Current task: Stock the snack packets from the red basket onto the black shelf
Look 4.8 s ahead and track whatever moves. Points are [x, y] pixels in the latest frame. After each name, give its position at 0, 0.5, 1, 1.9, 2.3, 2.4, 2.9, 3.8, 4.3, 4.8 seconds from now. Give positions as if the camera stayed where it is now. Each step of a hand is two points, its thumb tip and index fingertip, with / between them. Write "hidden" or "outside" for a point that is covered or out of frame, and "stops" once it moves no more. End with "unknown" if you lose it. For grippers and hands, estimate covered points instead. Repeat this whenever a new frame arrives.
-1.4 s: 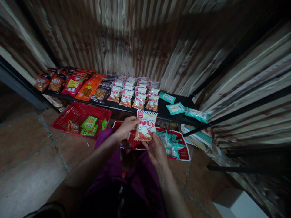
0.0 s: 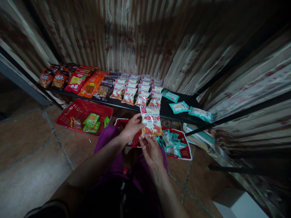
white shrimp snack packet with striped edges: [151, 122] [150, 124] [143, 124] [150, 123] [150, 123] [148, 122] [139, 115] [118, 90] stops
left hand: [147, 125]/[144, 115] [144, 110]/[144, 114] [137, 110]/[137, 113] [145, 129]/[143, 128] [144, 128]/[140, 126] [143, 128]/[140, 126] [135, 120]/[133, 120] [115, 97]/[112, 92] stops
right hand: [146, 135]/[151, 135] [145, 138]/[149, 136] [163, 130]/[159, 125] [162, 118]/[163, 120] [162, 118]/[164, 121] [161, 117]/[162, 120] [140, 119]/[141, 117] [118, 93]/[118, 93] [118, 94]/[120, 91] [118, 96]/[122, 89]

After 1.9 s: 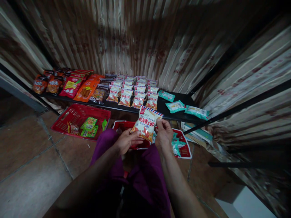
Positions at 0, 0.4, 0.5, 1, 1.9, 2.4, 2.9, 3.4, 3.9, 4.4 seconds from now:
white shrimp snack packet with striped edges: [147, 124] [147, 124] [145, 123] [136, 117] [114, 92] stops
left hand: [141, 131]/[140, 130] [141, 130]/[137, 128] [140, 130]/[137, 128] [132, 122]/[130, 122] [111, 100]/[108, 95] [111, 100]/[109, 96] [111, 101]/[107, 96] [113, 102]/[110, 95] [115, 101]/[110, 94] [115, 100]/[111, 94]
right hand: [158, 119]/[159, 121] [158, 119]/[160, 122] [157, 118]/[159, 121] [137, 121]/[138, 118] [114, 96]/[115, 96] [114, 97]/[116, 94] [114, 99]/[118, 92] [116, 98]/[116, 91] [108, 88]/[107, 85] [108, 86]/[109, 85]

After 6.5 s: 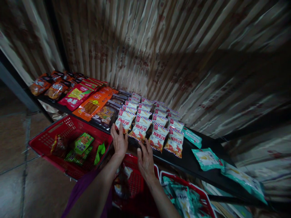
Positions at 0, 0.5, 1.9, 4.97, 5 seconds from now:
white shrimp snack packet with striped edges: [126, 173] [126, 173] [126, 173] [149, 188] [148, 187]
right hand: [139, 150]/[139, 142] [127, 134]/[125, 125] [123, 127]/[121, 119] [161, 194]/[157, 189] [162, 192]/[157, 188]

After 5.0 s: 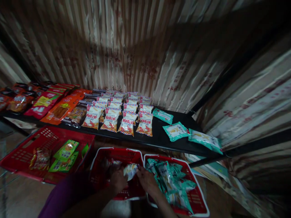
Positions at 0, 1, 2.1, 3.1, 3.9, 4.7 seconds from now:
white shrimp snack packet with striped edges: [130, 171] [134, 170] [138, 160] [141, 158] [146, 163] [156, 175]
right hand: [137, 170]/[136, 168] [142, 167]/[144, 167] [148, 164]/[148, 161] [154, 161]/[153, 159] [159, 157]/[159, 160] [160, 156]/[159, 155]

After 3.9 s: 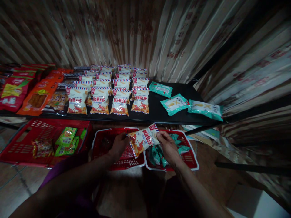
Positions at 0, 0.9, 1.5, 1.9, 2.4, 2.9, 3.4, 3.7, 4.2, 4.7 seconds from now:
white shrimp snack packet with striped edges: [144, 140] [153, 150] [144, 144] [140, 146] [135, 142] [138, 144] [138, 142] [137, 140] [140, 150] [148, 146]
left hand: [131, 139]/[130, 138] [134, 132]/[140, 135] [134, 130]/[135, 135] [130, 131]/[131, 136] [126, 129]/[127, 134] [128, 126]/[127, 133] [131, 128]/[134, 130] [133, 129]/[135, 129] [142, 139]/[140, 137] [148, 157]/[145, 145]
right hand: [156, 134]/[157, 135] [157, 133]/[157, 131] [154, 140]/[153, 142] [147, 160]/[146, 154] [138, 155]/[137, 157] [137, 156]/[139, 155] [135, 157]/[138, 155] [136, 159]/[136, 156] [153, 139]/[151, 139] [156, 135]/[156, 136]

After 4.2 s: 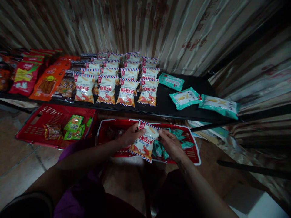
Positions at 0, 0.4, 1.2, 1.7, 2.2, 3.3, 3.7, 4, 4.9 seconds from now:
white shrimp snack packet with striped edges: [145, 140] [153, 137] [152, 138] [154, 138] [151, 128] [151, 128] [150, 125] [154, 125] [143, 127]
left hand: [148, 130]/[146, 129] [153, 148]/[150, 137] [151, 147]/[147, 140] [152, 147]/[149, 141] [150, 138]/[148, 132] [148, 126]/[148, 129] [147, 123]/[146, 125] [146, 124]/[141, 123] [140, 121]/[144, 119]
right hand: [159, 131]/[157, 132] [162, 127]/[162, 129] [163, 126]/[162, 130] [167, 125]/[165, 131] unknown

